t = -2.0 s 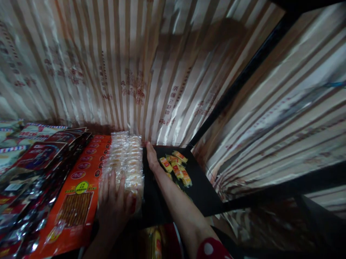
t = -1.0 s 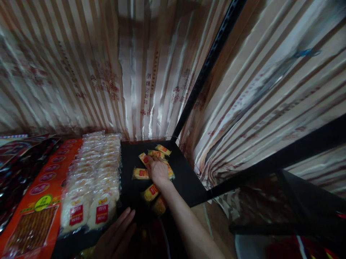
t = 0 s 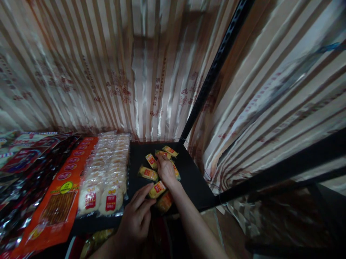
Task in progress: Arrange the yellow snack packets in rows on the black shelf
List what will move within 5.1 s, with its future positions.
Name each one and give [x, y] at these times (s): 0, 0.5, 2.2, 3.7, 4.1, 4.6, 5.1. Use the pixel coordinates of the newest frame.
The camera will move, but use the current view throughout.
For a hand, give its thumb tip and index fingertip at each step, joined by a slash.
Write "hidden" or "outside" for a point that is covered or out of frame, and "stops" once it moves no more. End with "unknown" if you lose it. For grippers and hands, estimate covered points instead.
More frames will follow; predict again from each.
yellow snack packet: [151, 160] [152, 160] [133, 141] stops
yellow snack packet: hidden hidden hidden [160, 164] [156, 156] [148, 146] [140, 141]
left hand: [145, 207]/[157, 201] [149, 194]/[160, 187] [137, 147]/[138, 145] [152, 161]/[156, 157] [150, 160]/[152, 157] [145, 153]/[145, 149] unknown
right hand: [158, 161]/[155, 155] [154, 163]/[155, 157] [138, 144]/[138, 142] [161, 159]/[157, 160] [159, 156]/[159, 154] [149, 149]/[149, 145] [143, 143]/[144, 141]

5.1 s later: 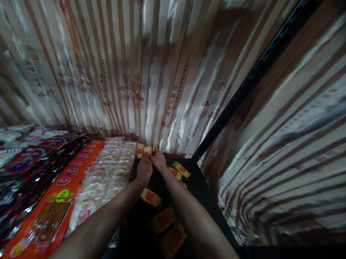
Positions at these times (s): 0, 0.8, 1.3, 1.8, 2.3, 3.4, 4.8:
yellow snack packet: [151, 197] [151, 197] [151, 197] [152, 187] [155, 169] [155, 152] [154, 153]
yellow snack packet: [175, 173] [175, 173] [175, 173] [175, 173] [175, 173] hidden [167, 166]
right hand: [150, 155]/[152, 152] [149, 153]/[150, 153] [151, 187]/[152, 181] [159, 196]/[154, 184] [159, 173]/[158, 168] [158, 154]/[158, 152] [171, 169]/[169, 163]

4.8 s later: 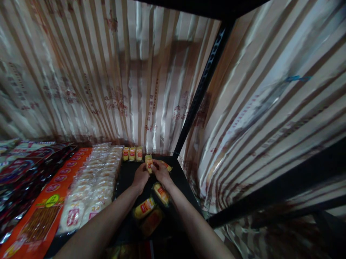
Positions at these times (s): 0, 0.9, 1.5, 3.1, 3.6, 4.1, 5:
yellow snack packet: [149, 163] [146, 155] stops
yellow snack packet: [167, 166] [167, 166] [165, 159] [126, 159] stops
yellow snack packet: [161, 194] [161, 194] [161, 194] [161, 194] [161, 194] [151, 187] [136, 176]
left hand: [150, 170]/[152, 164] [143, 167]/[144, 158] [144, 169]/[148, 163] unknown
right hand: [152, 166]/[151, 161] [149, 159]/[148, 154] [158, 163]/[160, 158] [129, 164]/[127, 162] [129, 165]/[126, 163] [149, 181]/[150, 175] [143, 179]/[145, 171]

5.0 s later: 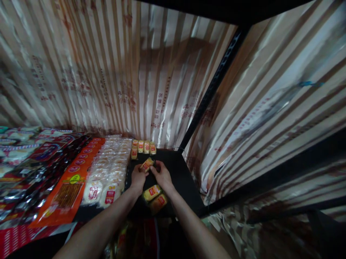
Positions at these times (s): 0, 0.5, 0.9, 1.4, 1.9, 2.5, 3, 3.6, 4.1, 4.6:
yellow snack packet: [146, 165] [143, 158] [141, 151] stops
yellow snack packet: [152, 192] [152, 192] [152, 192] [152, 192] [152, 192] [149, 185] [146, 172] [149, 152] [147, 149] [147, 151]
right hand: [152, 168]/[153, 161] [145, 159]/[148, 154] [144, 154]/[145, 150] [144, 155]/[143, 152] [149, 164]/[147, 162] [157, 178]/[155, 175] [148, 174]/[148, 170] [151, 156]/[153, 149] [150, 152]/[150, 151] [154, 159]/[153, 155]

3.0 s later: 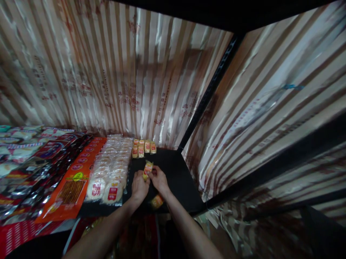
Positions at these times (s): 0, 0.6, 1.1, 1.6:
yellow snack packet: [148, 170] [150, 151] stops
left hand: [146, 177]/[144, 174] [148, 165]/[149, 156] [148, 161]/[149, 153] [149, 166]/[152, 162]
right hand: [149, 172]/[150, 168] [152, 155]/[153, 148] [150, 151]/[150, 150] [155, 158]/[153, 154]

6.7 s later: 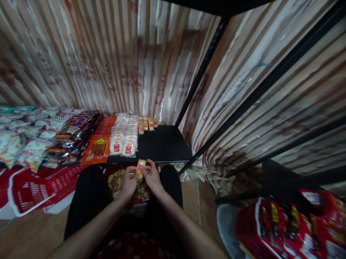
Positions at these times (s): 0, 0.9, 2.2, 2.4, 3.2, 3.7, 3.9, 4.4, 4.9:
yellow snack packet: [140, 169] [143, 158] [142, 131] stops
left hand: [140, 171]/[138, 170] [137, 151]/[140, 150] [145, 136]/[145, 133] [146, 136]/[145, 134] [145, 136]/[144, 133] [150, 142]/[150, 140] [150, 147]/[151, 144] [135, 178]/[138, 174] [131, 186]/[137, 180]

